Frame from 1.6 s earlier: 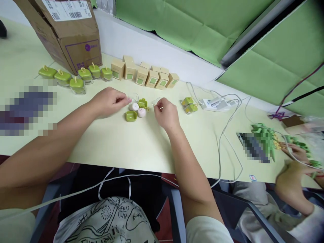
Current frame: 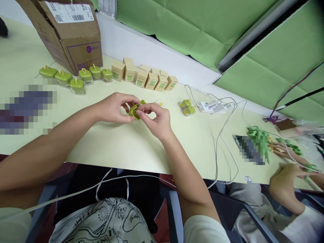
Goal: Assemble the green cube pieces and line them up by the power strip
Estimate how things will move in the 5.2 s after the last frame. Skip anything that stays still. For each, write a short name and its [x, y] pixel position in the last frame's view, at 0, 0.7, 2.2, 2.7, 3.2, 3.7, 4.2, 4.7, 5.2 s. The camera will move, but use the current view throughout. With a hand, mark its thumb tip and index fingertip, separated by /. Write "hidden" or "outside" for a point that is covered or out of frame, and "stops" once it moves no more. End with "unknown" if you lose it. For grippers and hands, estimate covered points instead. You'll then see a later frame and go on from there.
left hand: [133, 118]/[141, 110] [133, 118]/[144, 111] [128, 111]/[140, 107] [129, 113]/[142, 110] [131, 116]/[142, 112] [133, 115]/[142, 112] [131, 112]/[141, 109] [133, 115]/[139, 108] [135, 117]/[141, 108]
right hand: [137, 111]/[136, 112] [138, 114]/[137, 114] [136, 113]/[131, 114] [136, 115]/[130, 116] [134, 117]/[129, 116] [134, 117]/[130, 120] [138, 112]/[139, 105] [132, 114]/[131, 108] [134, 115]/[133, 112]

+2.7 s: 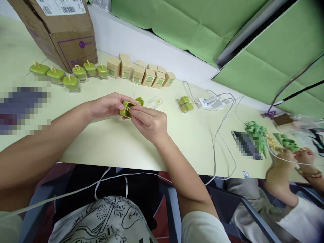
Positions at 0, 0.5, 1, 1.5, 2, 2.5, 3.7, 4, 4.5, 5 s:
green cube shell: [126, 110] [127, 111] [127, 111] [128, 109] [131, 114] [131, 114] [134, 107] [122, 87] [115, 93] [114, 91]
left hand: [125, 111]/[138, 108] [127, 114]/[139, 110] [129, 113]/[139, 109] [127, 109]/[137, 107] [129, 113]/[135, 105] [131, 115]/[137, 105] [133, 106]/[136, 100] [122, 80]/[123, 83] [116, 87]/[119, 89] [121, 100]/[119, 91]
right hand: [132, 113]/[126, 114] [131, 115]/[125, 114] [130, 115]/[127, 118] [134, 110]/[135, 103] [129, 112]/[127, 105] [130, 113]/[129, 110] [133, 109]/[137, 99] [161, 90]/[162, 93] [165, 129]/[165, 131] [154, 148]/[153, 152]

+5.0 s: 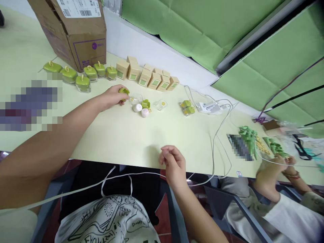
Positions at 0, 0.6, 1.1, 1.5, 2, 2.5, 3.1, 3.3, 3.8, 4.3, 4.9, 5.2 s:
green cube shell: [124, 92] [125, 95] [135, 105] [140, 111] [141, 108] [143, 106] [143, 106] [142, 106] [143, 108] [143, 108] [147, 102] [145, 102]
pale pink rounded insert: [145, 113] [145, 112] [152, 107] [146, 109] [150, 107] [151, 106] stops
left hand: [130, 101]/[128, 93] [134, 103]/[132, 94] [141, 112]/[142, 104] [145, 116]/[144, 107] [144, 112]/[149, 105] [147, 112]/[151, 101] [145, 112]/[152, 101] [143, 111]/[153, 100] [146, 114]/[152, 103] [147, 116]/[154, 104] [154, 111]/[152, 95] [151, 112]/[153, 94]
right hand: [162, 148]/[161, 152] [142, 116]/[145, 112] [149, 105]/[153, 104] [144, 109]/[149, 107] [148, 107]/[152, 105] [150, 106]/[153, 103] [148, 107]/[153, 104] [149, 107]/[154, 104] [149, 108]/[151, 104] [148, 109]/[150, 104] [151, 103]/[154, 102] [150, 104]/[152, 103]

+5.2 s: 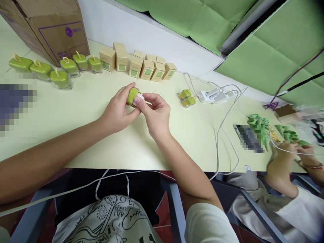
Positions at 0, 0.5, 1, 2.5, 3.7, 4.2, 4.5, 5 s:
left hand: [140, 107]/[141, 85] [134, 107]/[136, 91] [134, 108]/[136, 92] [138, 113]/[136, 90] [136, 108]/[142, 93] [135, 107]/[141, 93] [139, 107]/[139, 92] [142, 103]/[142, 95]
right hand: [133, 97]/[140, 96] [129, 102]/[137, 100] [127, 103]/[138, 101] [139, 96]/[143, 95] [138, 99]/[143, 95] stops

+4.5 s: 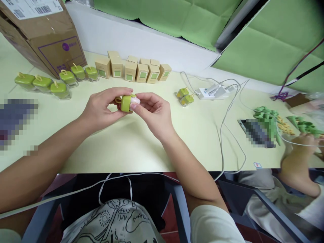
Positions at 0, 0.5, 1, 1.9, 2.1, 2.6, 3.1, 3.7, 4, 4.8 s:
pale pink rounded insert: [135, 103] [136, 102] [132, 107] [131, 109] [131, 110] [129, 110] [128, 108] [127, 104] [126, 104] [129, 108]
left hand: [133, 110]/[132, 96] [135, 107]/[136, 98] [133, 106]/[136, 97] [128, 104]/[135, 100] [130, 105]/[135, 100] [130, 104]/[134, 100] [130, 107]/[133, 97] [132, 105]/[134, 99] [131, 108]/[135, 95] [131, 110]/[138, 101]
right hand: [126, 105]/[134, 98] [128, 103]/[133, 94] [131, 107]/[129, 104] [128, 108]/[126, 106] [128, 108]/[125, 107] [128, 107]/[124, 104] [128, 107]/[123, 102] [132, 112]/[124, 96] [131, 112]/[125, 99] [129, 116]/[124, 100]

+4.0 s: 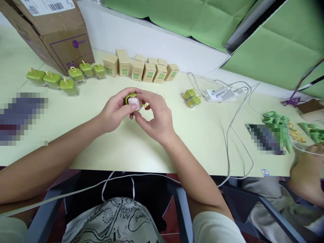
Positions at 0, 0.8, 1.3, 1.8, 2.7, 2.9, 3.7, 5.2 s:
green cube shell: [131, 100] [135, 105] [136, 109] [139, 106] [142, 112] [143, 110] [143, 105] [147, 104]
left hand: [139, 107]/[143, 94] [139, 109]/[146, 100] [142, 104]/[148, 106] [144, 108]/[145, 102] [144, 116]/[144, 105] [145, 116]/[143, 101] [143, 107]/[142, 96] [150, 106]/[139, 99]
right hand: [138, 111]/[133, 98] [136, 115]/[132, 99] [134, 116]/[132, 102] [137, 114]/[134, 100] [140, 114]/[131, 99] [140, 112]/[132, 97] [143, 110]/[138, 92] [137, 112]/[138, 94]

